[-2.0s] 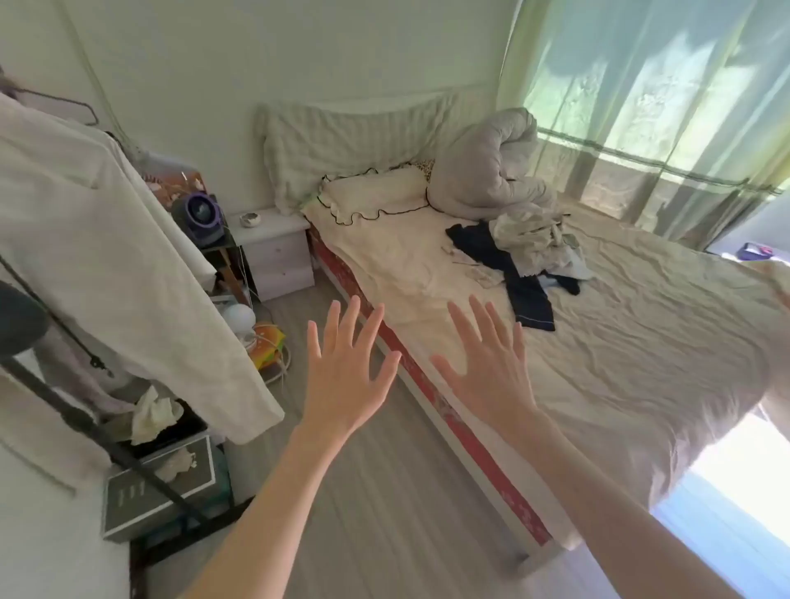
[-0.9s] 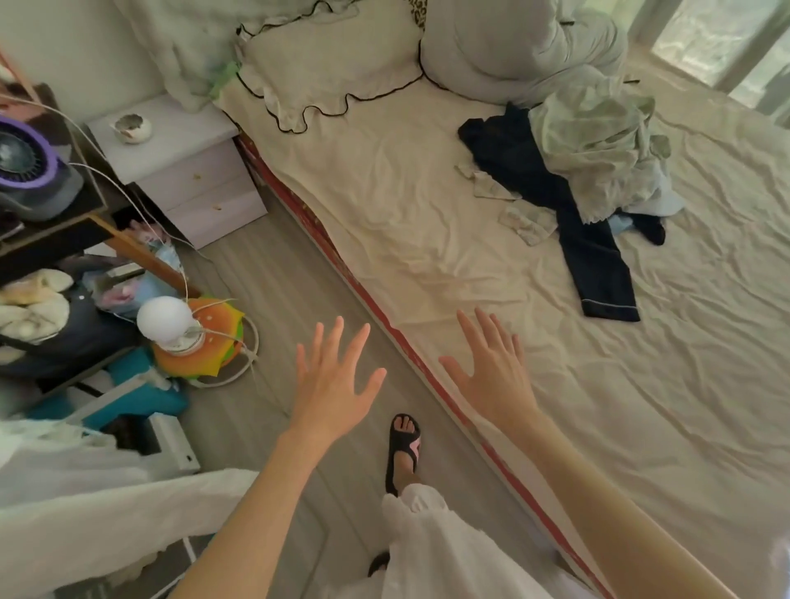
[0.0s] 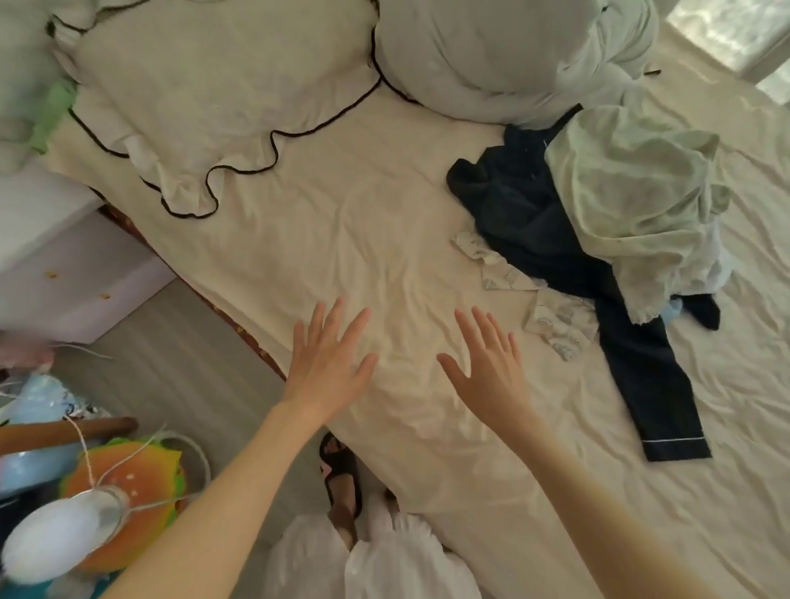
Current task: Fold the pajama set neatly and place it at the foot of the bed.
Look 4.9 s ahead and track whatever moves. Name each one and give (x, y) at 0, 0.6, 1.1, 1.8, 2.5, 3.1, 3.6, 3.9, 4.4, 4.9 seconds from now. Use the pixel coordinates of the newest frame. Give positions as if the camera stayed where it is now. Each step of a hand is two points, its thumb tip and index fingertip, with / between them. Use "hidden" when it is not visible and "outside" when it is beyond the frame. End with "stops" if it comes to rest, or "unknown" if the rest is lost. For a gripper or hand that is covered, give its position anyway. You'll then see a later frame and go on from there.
white patterned pajama top: (533, 300) (533, 300) (522, 293) (502, 303) (474, 280) (417, 280) (444, 362) stops
navy pajama top with white piping: (555, 241) (555, 241) (555, 241) (555, 241) (555, 241) (555, 241) (555, 241) (555, 241) (486, 223) (501, 217)
left hand: (375, 348)/(363, 300) (416, 314)/(418, 281) (442, 272)/(427, 267) (428, 294)/(432, 293) (393, 263)/(395, 259) (224, 232)/(225, 226) (353, 388)/(358, 386) (376, 341)/(368, 302) (422, 176)/(424, 169) (458, 270)/(444, 253)
right hand: (440, 350)/(460, 306) (477, 272)/(492, 251) (466, 292)/(462, 294) (477, 324)/(494, 292) (498, 297)/(487, 285) (398, 272)/(374, 256) (432, 359)/(427, 343) (457, 315)/(467, 266) (523, 158)/(513, 158) (485, 259)/(491, 243)

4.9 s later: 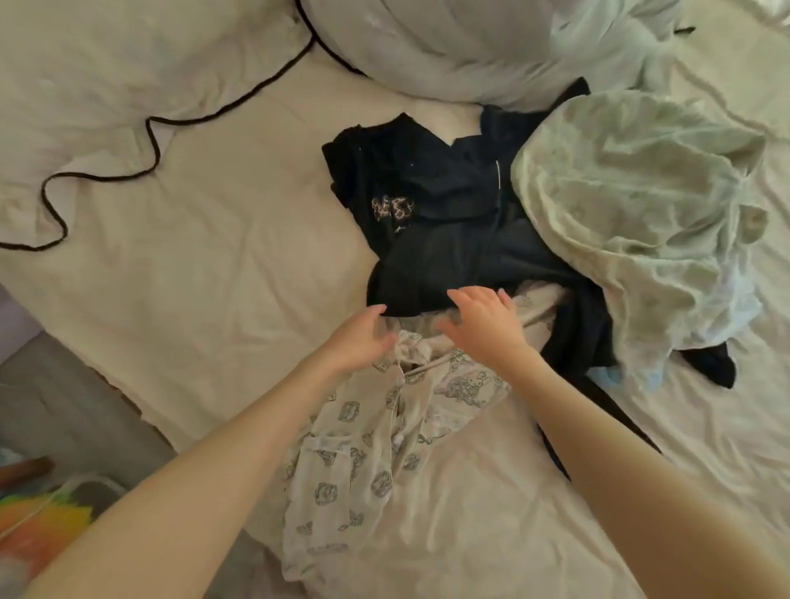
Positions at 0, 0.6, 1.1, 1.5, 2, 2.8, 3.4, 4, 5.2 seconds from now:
white patterned pajama top: (395, 408) (413, 397) (395, 404) (391, 443) (402, 448) (307, 400) outside outside outside
left hand: (399, 332)/(384, 300) (381, 449)/(378, 446) (284, 541)/(295, 537) outside (286, 585)/(287, 495) unknown
right hand: (438, 313)/(449, 285) (452, 403)/(445, 392) (288, 590)/(277, 553) (294, 525)/(326, 529) outside unknown

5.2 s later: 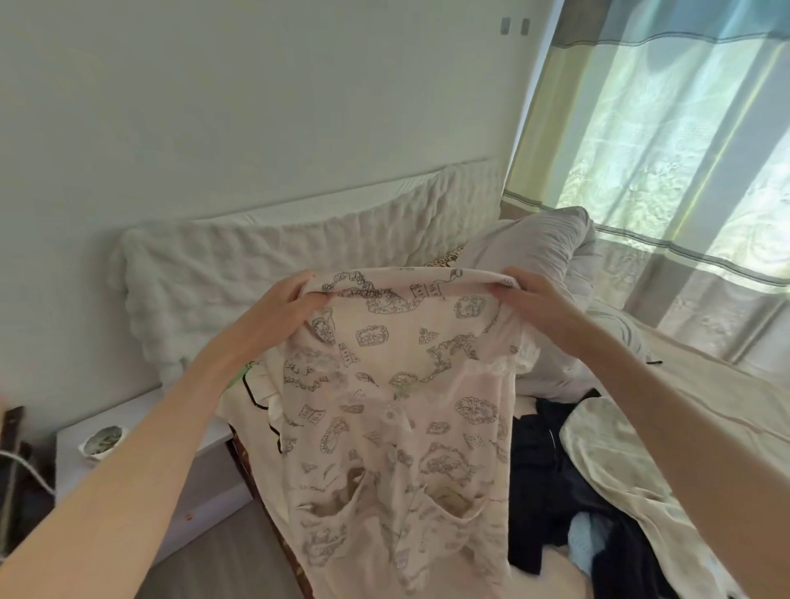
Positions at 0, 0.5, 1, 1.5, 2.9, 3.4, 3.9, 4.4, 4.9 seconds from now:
white patterned pajama top: (401, 420) (386, 422) (401, 442) (406, 445) (417, 472) (419, 481) (429, 566) outside outside
left hand: (336, 290)/(335, 301) (351, 296)/(323, 297) (336, 327)/(340, 330) (354, 319)/(310, 331) (367, 357)/(339, 367) (331, 374)/(326, 373) (338, 439)/(327, 444) outside (417, 523)/(406, 538)
right hand: (487, 281)/(488, 299) (477, 310)/(472, 316) (489, 298)/(495, 325) (507, 292)/(531, 320) (479, 355)/(485, 358) (520, 395)/(539, 417) (589, 474)/(588, 489) outside (670, 528)/(682, 552)

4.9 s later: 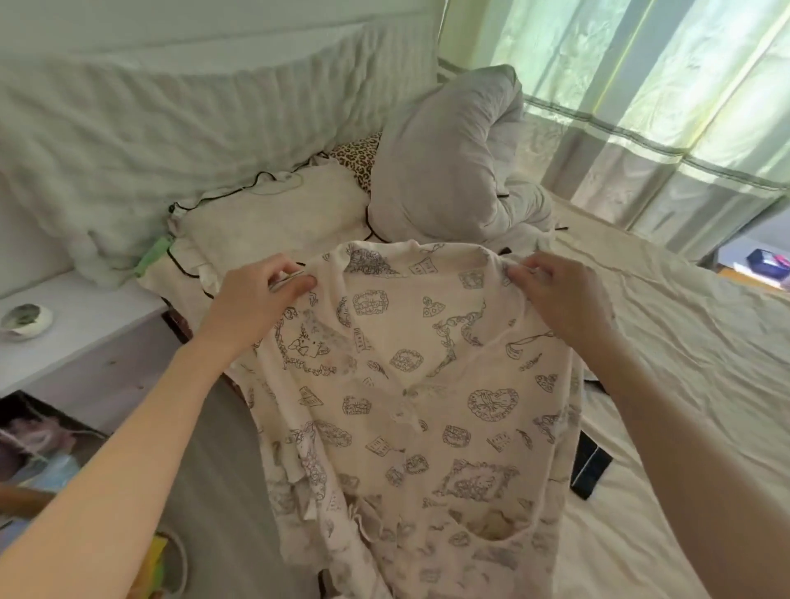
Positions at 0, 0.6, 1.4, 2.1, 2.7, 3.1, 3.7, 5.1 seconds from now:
white patterned pajama top: (413, 426) (387, 380) (392, 387) (380, 387) (381, 393) (382, 397) (382, 401) (398, 409)
left hand: (317, 275)/(307, 286) (336, 287)/(329, 294) (295, 362)/(294, 364) (253, 395)/(243, 400) (310, 412)/(299, 391) (308, 454)/(292, 432) (355, 441)/(355, 432) (311, 485)/(309, 492)
right hand: (507, 262)/(513, 277) (421, 285)/(421, 291) (341, 378)/(344, 362) (330, 416)/(332, 395) (362, 406)/(357, 410) (345, 425)/(343, 426) (383, 430)/(367, 443) (400, 497)/(404, 466)

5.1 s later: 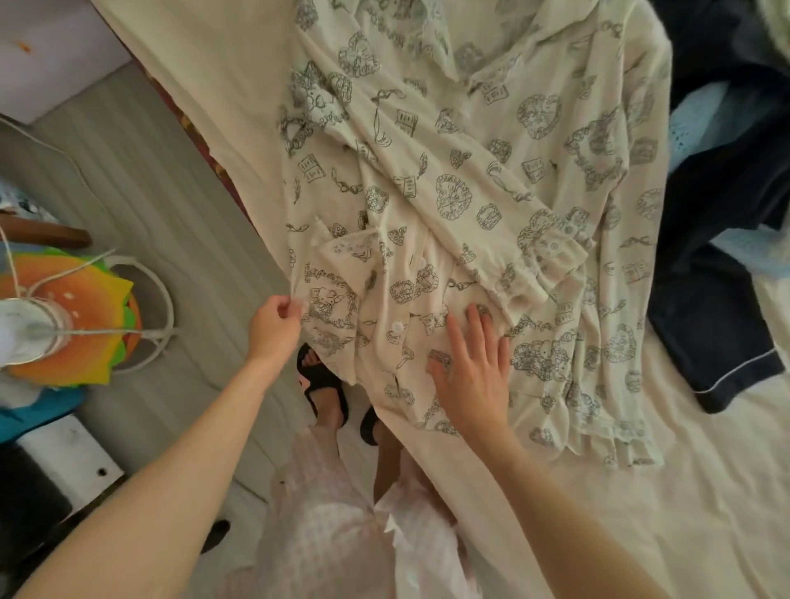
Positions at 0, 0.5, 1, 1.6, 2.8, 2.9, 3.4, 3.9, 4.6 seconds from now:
white patterned pajama top: (469, 210) (457, 218) (464, 217) (467, 203) (449, 182) (447, 178) (454, 191) (456, 189) (461, 190)
left hand: (296, 296)/(294, 299) (224, 332)/(218, 331) (300, 268)/(301, 258) (310, 113)/(322, 125) (256, 120)/(276, 129) (242, 105)/(267, 119) (306, 135)/(308, 141) (321, 143)/(321, 148) (444, 210)/(444, 212)
right hand: (435, 354)/(452, 308) (443, 359)/(454, 311) (484, 320)/(490, 305) (359, 53)/(370, 45) outside outside (430, 119)/(431, 120) (486, 189)/(507, 179) (576, 230)/(595, 226)

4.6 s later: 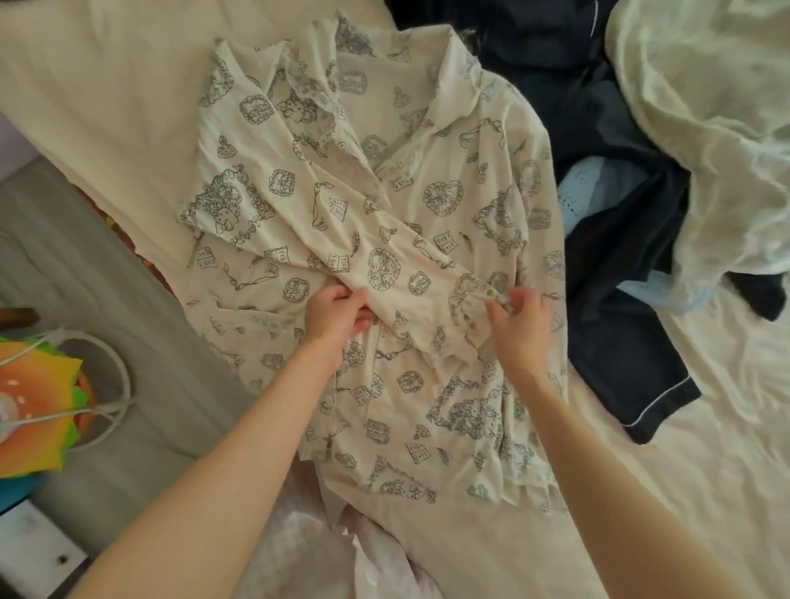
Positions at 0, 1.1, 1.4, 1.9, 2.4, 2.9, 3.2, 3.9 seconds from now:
white patterned pajama top: (383, 266) (395, 281) (400, 291) (401, 287) (417, 311) (467, 358) (410, 317) (377, 287)
left hand: (365, 291)/(365, 293) (442, 369)/(446, 333) (463, 386)/(459, 364) (477, 427)/(470, 372) (562, 472)/(546, 443) (533, 369)/(569, 386) (301, 335)/(326, 333) (191, 323)/(201, 331)
right hand: (490, 296)/(508, 289) (533, 282)/(529, 287) (548, 308)/(555, 320) (548, 396)/(551, 409) (568, 420)/(547, 446) (573, 384)/(516, 386) (478, 333)/(433, 349) (512, 284)/(506, 272)

